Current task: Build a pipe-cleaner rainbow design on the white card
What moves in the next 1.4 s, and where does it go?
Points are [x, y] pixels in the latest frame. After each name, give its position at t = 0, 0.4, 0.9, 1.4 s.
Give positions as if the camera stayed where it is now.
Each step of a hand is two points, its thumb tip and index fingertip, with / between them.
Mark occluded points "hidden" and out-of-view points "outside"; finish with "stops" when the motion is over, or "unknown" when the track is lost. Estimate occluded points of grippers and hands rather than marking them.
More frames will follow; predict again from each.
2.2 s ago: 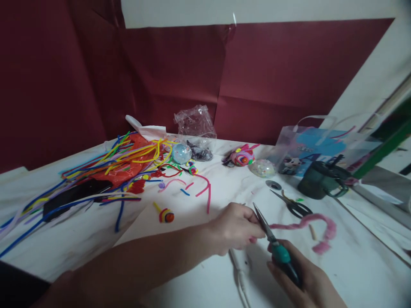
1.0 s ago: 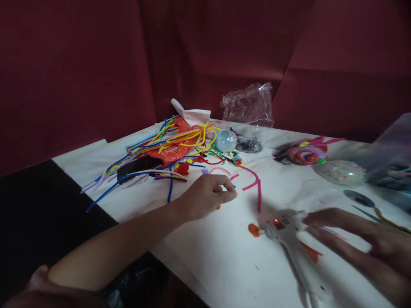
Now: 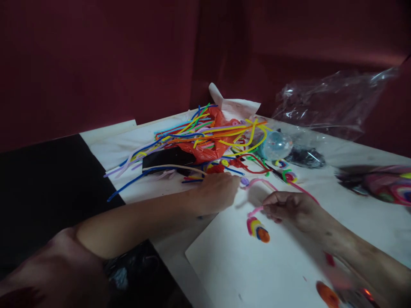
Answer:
short light pink pipe cleaner: [265, 210] [253, 207] [249, 210] [251, 213]
left hand: [236, 193]/[237, 195] [251, 211]/[249, 213] [243, 215]/[246, 216] [244, 217]/[248, 219]

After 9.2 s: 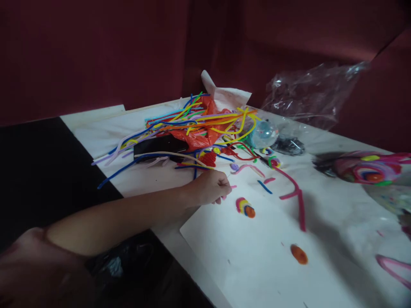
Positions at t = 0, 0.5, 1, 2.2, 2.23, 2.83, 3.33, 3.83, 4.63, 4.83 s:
short light pink pipe cleaner: [232, 187] [232, 187] [239, 194] [234, 200] [234, 200] [236, 201] [237, 198] [237, 199] stops
left hand: [231, 190]/[228, 193] [225, 195]/[229, 192] [232, 196]/[234, 197] [229, 198]/[235, 200] [230, 199]/[235, 200] [232, 201]/[235, 200] [239, 205]/[239, 200] [236, 206]/[237, 201] stops

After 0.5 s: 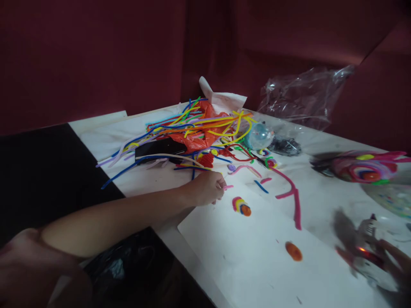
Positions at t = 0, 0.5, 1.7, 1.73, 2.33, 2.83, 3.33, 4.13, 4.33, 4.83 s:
short light pink pipe cleaner: [228, 187] [235, 193] [231, 199] stops
left hand: [221, 194]/[225, 192] [227, 195]/[230, 195] [226, 197]/[232, 199] [226, 198]/[232, 199] [228, 200]/[231, 200] [234, 204]/[236, 199] [232, 205]/[233, 200] [230, 204]/[232, 201] [230, 205]/[233, 201] [228, 202]/[233, 199]

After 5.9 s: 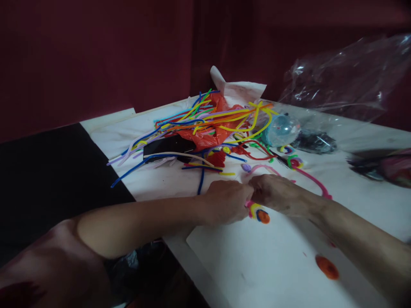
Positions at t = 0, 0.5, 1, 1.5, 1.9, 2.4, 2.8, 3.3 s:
left hand: [244, 208]/[245, 204] [243, 210]/[249, 200] [248, 211]/[249, 200] [251, 209]/[248, 200] [251, 209]/[243, 203] [247, 213]/[260, 199] [244, 240]/[265, 216] [256, 270]/[261, 222]
right hand: [252, 197]/[251, 203] [264, 183]/[266, 185] [291, 218]/[281, 220] [264, 211]/[257, 213] [262, 211]/[256, 212] [261, 212]/[256, 211] [268, 207]/[249, 196] [259, 212]/[253, 210]

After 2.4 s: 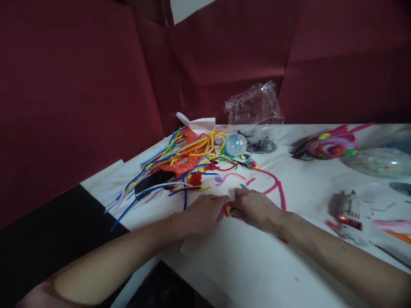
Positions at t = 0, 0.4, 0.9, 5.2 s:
hot pink pipe cleaner piece: [283, 198] [283, 198] [283, 198] [360, 225]
left hand: [222, 215]/[230, 202] [222, 236]/[232, 213] [236, 258]/[233, 219] [375, 180]/[369, 188]
right hand: [235, 212]/[232, 213] [239, 206]/[225, 202] [235, 213]/[231, 213] unknown

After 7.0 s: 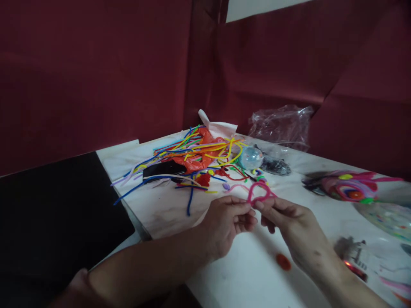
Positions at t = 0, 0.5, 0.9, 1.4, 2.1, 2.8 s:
hot pink pipe cleaner piece: [259, 186] [225, 203] [226, 209] [227, 208] [231, 211] [230, 200]
left hand: [255, 205]/[252, 207] [222, 214]/[217, 219] [223, 217]/[230, 216] [224, 224]/[223, 222] [233, 232]/[228, 222] [239, 221]/[230, 216]
right hand: [252, 202]/[257, 215] [237, 211]/[245, 217] [231, 211]/[238, 216] [233, 206]/[237, 209] [244, 214]/[244, 217] [241, 209]/[239, 211]

